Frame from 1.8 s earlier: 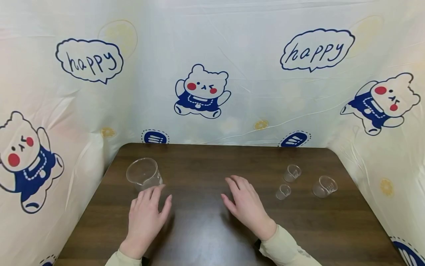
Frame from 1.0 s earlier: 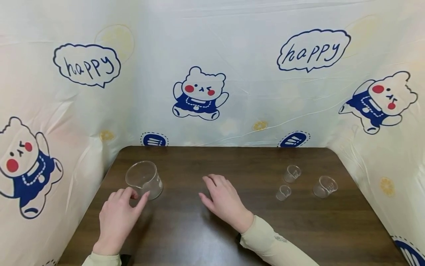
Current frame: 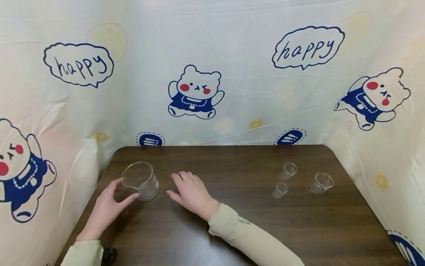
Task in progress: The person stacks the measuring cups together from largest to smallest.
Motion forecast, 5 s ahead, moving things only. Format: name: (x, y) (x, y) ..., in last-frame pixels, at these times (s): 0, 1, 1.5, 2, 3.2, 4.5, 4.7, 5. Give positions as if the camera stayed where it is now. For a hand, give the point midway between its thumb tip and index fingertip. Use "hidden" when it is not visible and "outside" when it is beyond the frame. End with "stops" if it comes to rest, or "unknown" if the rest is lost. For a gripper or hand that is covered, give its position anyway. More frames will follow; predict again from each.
large clear glass measuring cup: (141, 181) (142, 180) (144, 180) (146, 182) (176, 182) (211, 184) (215, 185) (219, 186)
left hand: (124, 188) (128, 180) (130, 180) (133, 181) (162, 181) (198, 185) (201, 185) (206, 186)
right hand: (164, 184) (146, 182) (145, 180) (146, 181) (176, 179) (213, 183) (216, 184) (220, 184)

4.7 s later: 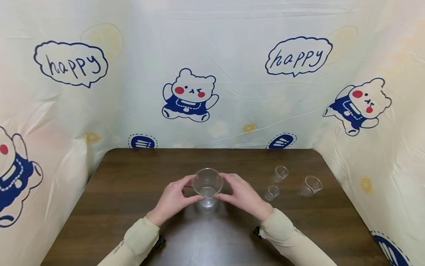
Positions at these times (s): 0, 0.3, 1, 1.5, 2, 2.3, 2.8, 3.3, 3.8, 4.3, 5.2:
large clear glass measuring cup: (209, 188) (213, 188) (217, 190) stops
left hand: (195, 188) (199, 188) (204, 190) (205, 190) (209, 189) stops
right hand: (209, 186) (213, 187) (219, 189) (219, 190) (220, 190) (220, 191) (220, 190) (231, 186) (250, 183) (267, 183) (287, 184)

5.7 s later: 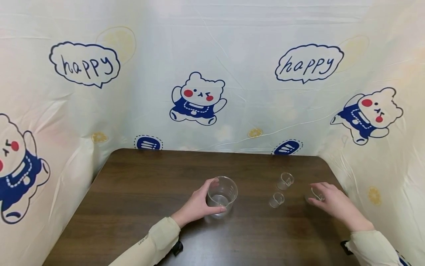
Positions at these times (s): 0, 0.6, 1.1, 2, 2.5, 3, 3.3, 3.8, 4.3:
medium clear glass measuring cup: (315, 196) (315, 196) (315, 196) (316, 195) (318, 196) (316, 196) (313, 195) (308, 193) (298, 190)
right hand: (304, 194) (312, 194) (311, 193) (313, 195) (314, 194) (312, 194) (308, 193) (302, 190) (290, 186)

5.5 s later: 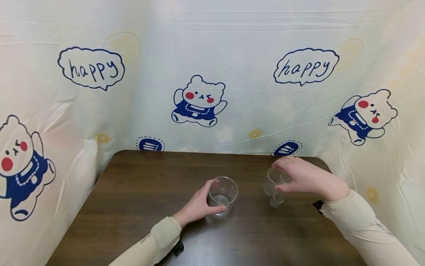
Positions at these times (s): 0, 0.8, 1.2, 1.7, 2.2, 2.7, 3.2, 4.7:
medium clear glass measuring cup: (276, 182) (255, 178) (247, 178) (237, 179) (228, 184) (223, 189) (222, 192) (220, 197)
right hand: (269, 180) (248, 176) (239, 176) (228, 179) (220, 184) (217, 188) (216, 192) (214, 197)

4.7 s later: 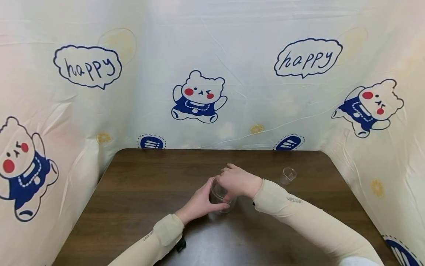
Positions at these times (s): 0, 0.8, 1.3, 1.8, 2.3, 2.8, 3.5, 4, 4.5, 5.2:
right hand: (216, 194) (215, 194) (215, 194) (214, 193) (214, 194) (214, 193) (214, 192) (226, 185) (240, 182) (265, 176)

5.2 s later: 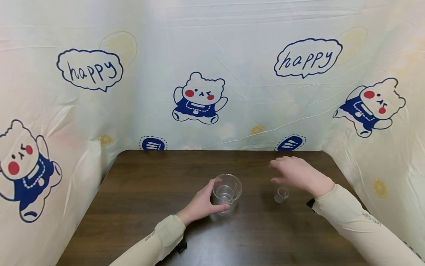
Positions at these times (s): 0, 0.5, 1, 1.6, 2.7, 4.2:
right hand: (265, 176) (278, 176) (285, 174) (283, 173) (287, 177) (283, 176)

